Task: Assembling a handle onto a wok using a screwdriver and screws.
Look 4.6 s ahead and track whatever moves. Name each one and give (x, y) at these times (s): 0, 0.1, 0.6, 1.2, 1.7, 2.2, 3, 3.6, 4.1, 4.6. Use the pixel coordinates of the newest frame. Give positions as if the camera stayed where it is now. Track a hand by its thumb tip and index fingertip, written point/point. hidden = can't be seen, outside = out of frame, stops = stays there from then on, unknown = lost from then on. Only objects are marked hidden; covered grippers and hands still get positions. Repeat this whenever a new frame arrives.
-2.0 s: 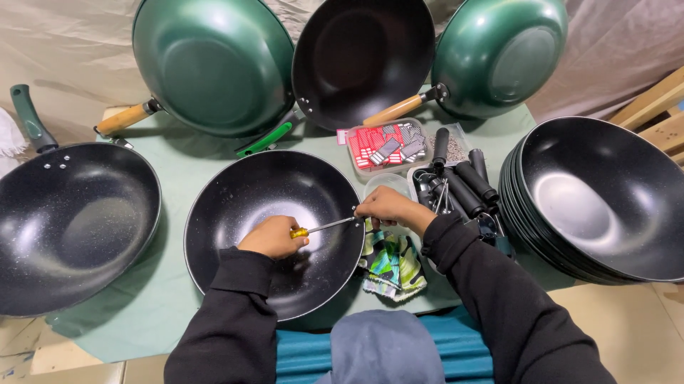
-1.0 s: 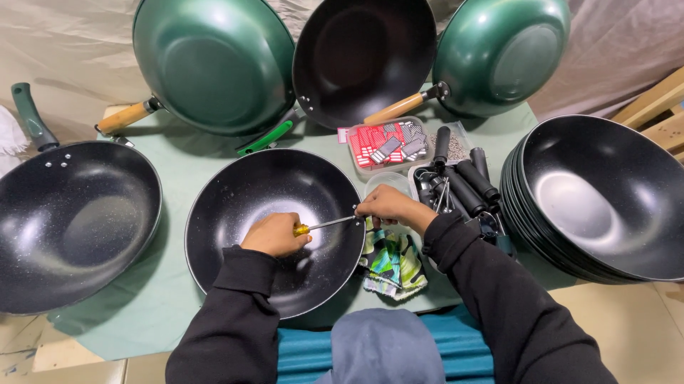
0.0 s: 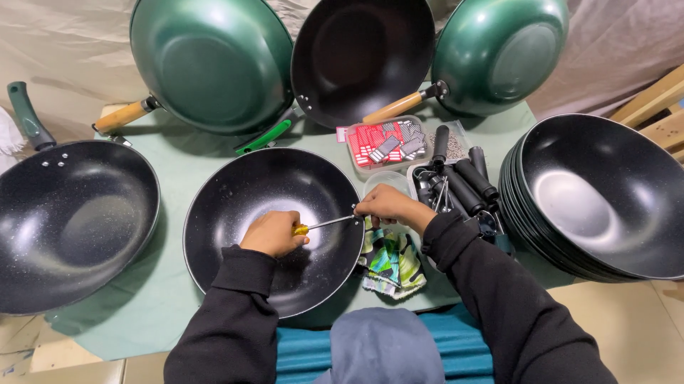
right hand: (357, 213)/(362, 218) (357, 213)/(362, 217) (357, 212)/(361, 217) (355, 213)/(363, 218) (356, 213)/(362, 218) (358, 211)/(363, 218) (357, 206)/(361, 207) (356, 198)/(363, 199) (380, 192)/(391, 207) (366, 212)/(367, 220)

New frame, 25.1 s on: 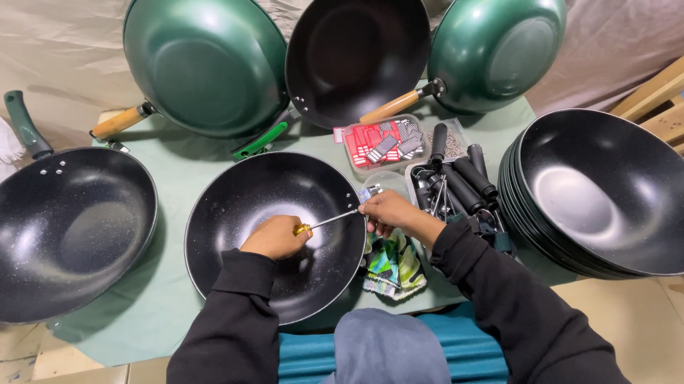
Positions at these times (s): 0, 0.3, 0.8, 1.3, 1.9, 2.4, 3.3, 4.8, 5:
yellow-handled screwdriver: (312, 226) (312, 226) (312, 226) (313, 225) (313, 227) (314, 232) (332, 227) (453, 203) (453, 202)
left hand: (307, 235)/(298, 238) (307, 240)/(298, 230) (310, 237)/(300, 230) (309, 232)/(302, 231) (310, 241)/(306, 232) (313, 243)/(308, 235) (334, 234)/(339, 230) (449, 211)/(447, 202) (449, 213)/(449, 204)
right hand: (361, 209)/(358, 215) (362, 209)/(359, 215) (362, 210)/(359, 215) (362, 210)/(359, 216) (358, 208)/(357, 216) (360, 210)/(359, 219) (394, 188)/(386, 185) (449, 217)/(456, 205) (450, 217)/(457, 205)

